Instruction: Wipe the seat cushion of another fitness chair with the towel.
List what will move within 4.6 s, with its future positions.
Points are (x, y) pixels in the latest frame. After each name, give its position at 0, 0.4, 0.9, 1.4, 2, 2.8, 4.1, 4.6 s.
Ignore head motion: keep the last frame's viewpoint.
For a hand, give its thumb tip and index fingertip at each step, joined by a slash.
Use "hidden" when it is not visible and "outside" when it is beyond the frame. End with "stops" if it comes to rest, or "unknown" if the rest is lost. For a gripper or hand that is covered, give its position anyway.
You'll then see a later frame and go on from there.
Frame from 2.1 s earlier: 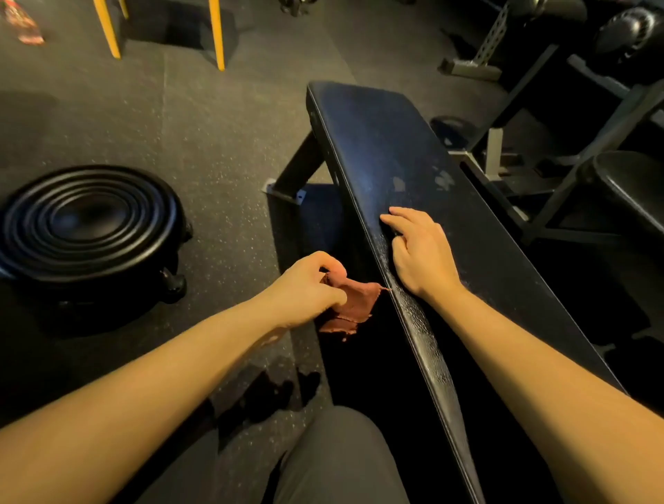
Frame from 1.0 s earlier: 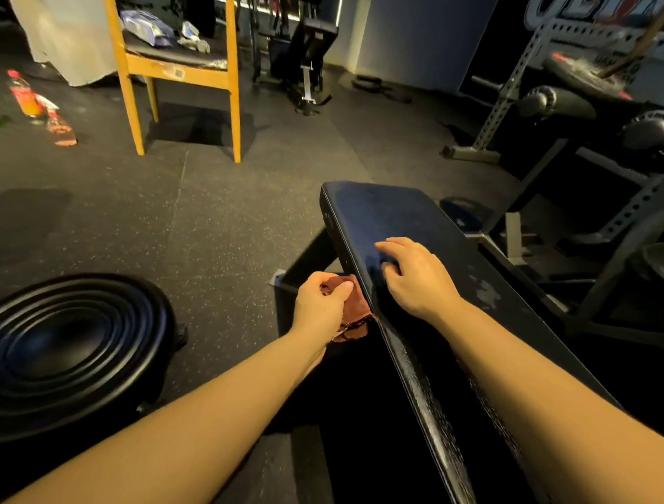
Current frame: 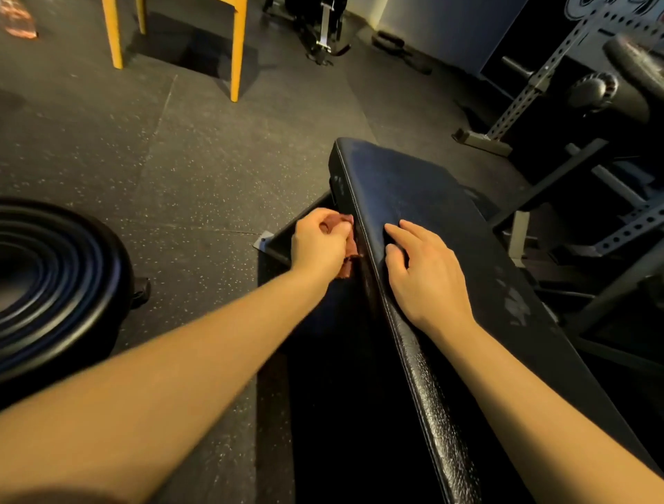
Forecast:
reddish-brown towel: (348, 244) (359, 256) (347, 237) (353, 244) (366, 317) (371, 302) (363, 319) (365, 357)
left hand: (344, 224)/(352, 220) (354, 233)/(361, 228) (342, 219)/(351, 214) (346, 226)/(352, 220) (362, 294)/(370, 289) (363, 280)/(371, 276) (363, 318)/(367, 303) (364, 349)/(370, 337)

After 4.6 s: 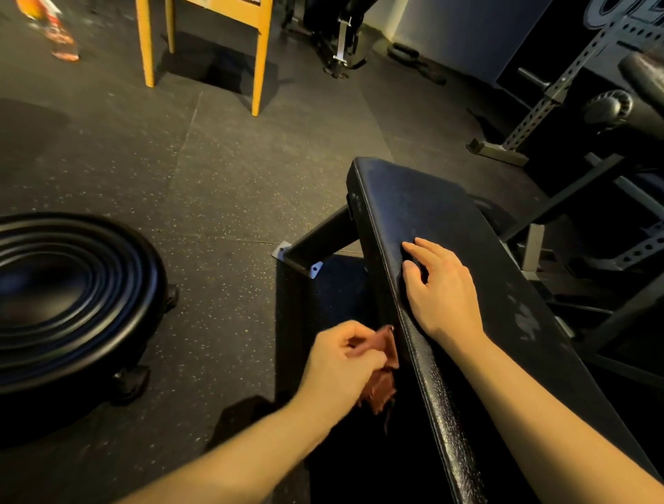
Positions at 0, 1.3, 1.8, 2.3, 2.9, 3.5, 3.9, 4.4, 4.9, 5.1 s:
reddish-brown towel: (381, 366) (345, 234) (358, 221) (350, 198) (364, 227) (351, 199) (350, 195) (346, 185) (349, 185) (354, 245)
left hand: (380, 358)/(386, 347) (348, 226)/(351, 218) (358, 208)/(360, 201) (348, 187)/(349, 186) (365, 222)/(370, 211) (349, 189)/(349, 186) (350, 183)/(350, 180) (346, 174)/(346, 171) (347, 180)/(347, 172) (355, 243)/(357, 234)
right hand: (409, 258)/(407, 238) (387, 186)/(380, 179) (372, 173)/(368, 162) stops

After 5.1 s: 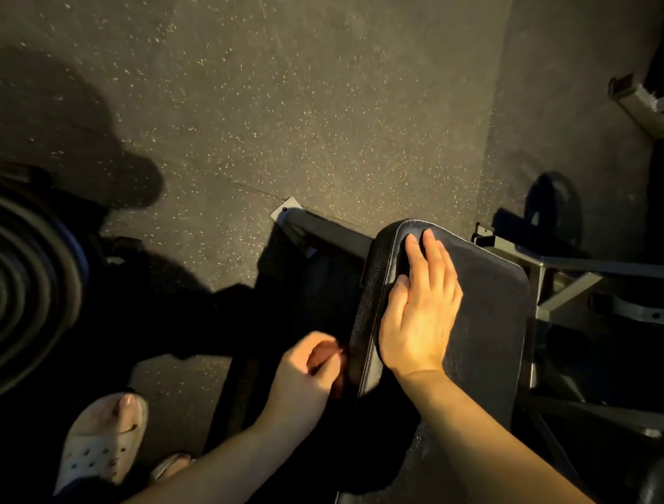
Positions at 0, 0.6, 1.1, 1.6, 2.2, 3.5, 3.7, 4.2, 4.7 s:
reddish-brown towel: (334, 366) (372, 270) (378, 245) (346, 242) (374, 249) (343, 376) (356, 303) (415, 191) (424, 214)
left hand: (340, 356)/(346, 353) (379, 249)/(379, 248) (386, 238)/(385, 235) (344, 239)/(327, 213) (375, 246)/(374, 232) (335, 373)/(341, 373) (341, 309)/(351, 280) (419, 187)/(440, 188) (436, 222)/(446, 225)
right hand: (406, 278)/(413, 237) (404, 277)/(413, 236) (406, 277)/(413, 237) (406, 277)/(415, 236) (405, 277)/(414, 236) (405, 278)/(412, 238) (403, 280)/(410, 239) (400, 282)/(410, 241) (424, 267)/(462, 250)

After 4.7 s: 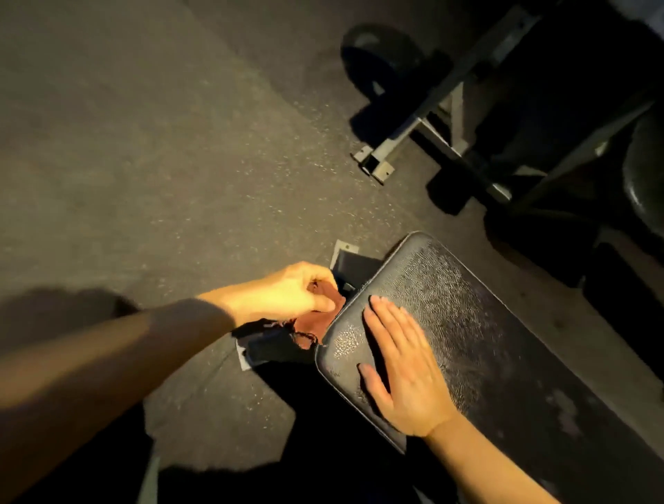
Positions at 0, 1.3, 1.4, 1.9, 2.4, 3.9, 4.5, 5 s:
reddish-brown towel: (317, 315) (342, 295) (327, 310) (304, 336) (313, 325) (318, 316) (298, 320) (364, 264)
left hand: (331, 305)/(338, 300) (355, 283)/(357, 281) (340, 299)/(343, 297) (315, 323)/(321, 325) (324, 313)/(331, 315) (318, 317)/(330, 308) (305, 307)/(320, 310) (373, 256)/(379, 248)
right hand: (362, 359)/(367, 308) (383, 298)/(385, 278) (384, 298)/(386, 278) (386, 298)/(388, 279) (386, 297)/(390, 278) (390, 297)/(392, 280) (388, 297)/(390, 280) (402, 271)/(411, 258)

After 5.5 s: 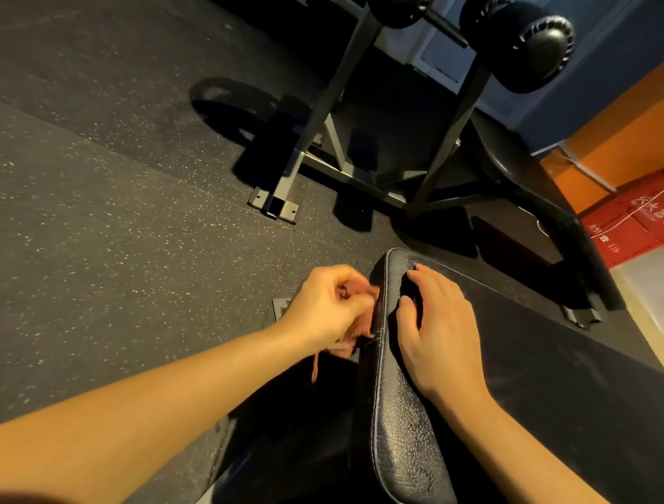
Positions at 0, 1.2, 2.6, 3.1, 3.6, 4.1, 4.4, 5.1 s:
reddish-brown towel: (355, 318) (359, 303) (348, 285) (383, 272) hidden hidden hidden hidden
left hand: (367, 297)/(376, 291) (365, 286)/(376, 283) (335, 294)/(349, 271) (374, 269)/(378, 251) unknown
right hand: (407, 298)/(405, 274) (407, 297)/(405, 273) (413, 299)/(404, 276) (417, 307)/(403, 297) unknown

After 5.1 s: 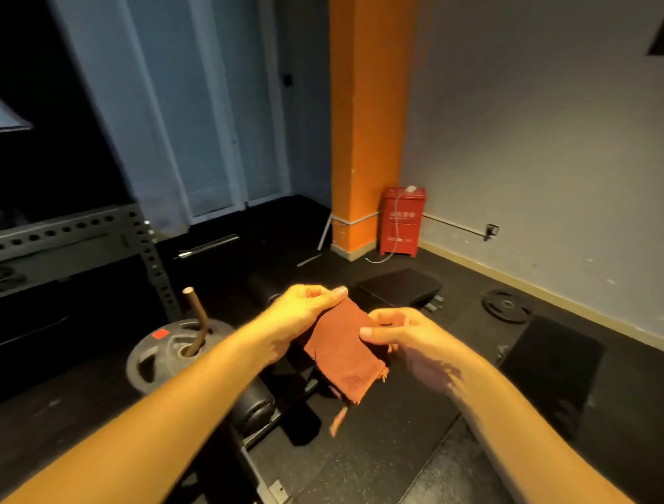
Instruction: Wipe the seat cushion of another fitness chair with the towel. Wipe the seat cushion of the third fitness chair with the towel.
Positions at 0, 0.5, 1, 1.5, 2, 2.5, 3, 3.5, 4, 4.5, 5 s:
reddish-brown towel: (345, 348) (398, 332) (496, 336) (589, 361) (498, 401) (395, 445) (397, 489) (397, 493) (402, 488) (408, 475) (417, 461)
left hand: (351, 285)/(351, 304) (393, 316)/(393, 304) (499, 317)/(500, 319) (584, 358)/(584, 358) (496, 394)/(491, 388) (433, 439)/(438, 445) (434, 477)/(445, 500) stops
right hand: (358, 333)/(354, 333) (410, 344)/(436, 324) (517, 341)/(517, 331) (612, 365)/(625, 368) (496, 411)/(501, 418) (391, 452)/(386, 458) (392, 496)/(392, 500) (392, 501)/(395, 503) (395, 496)/(398, 491) (409, 478)/(412, 477) (417, 466)/(419, 466)

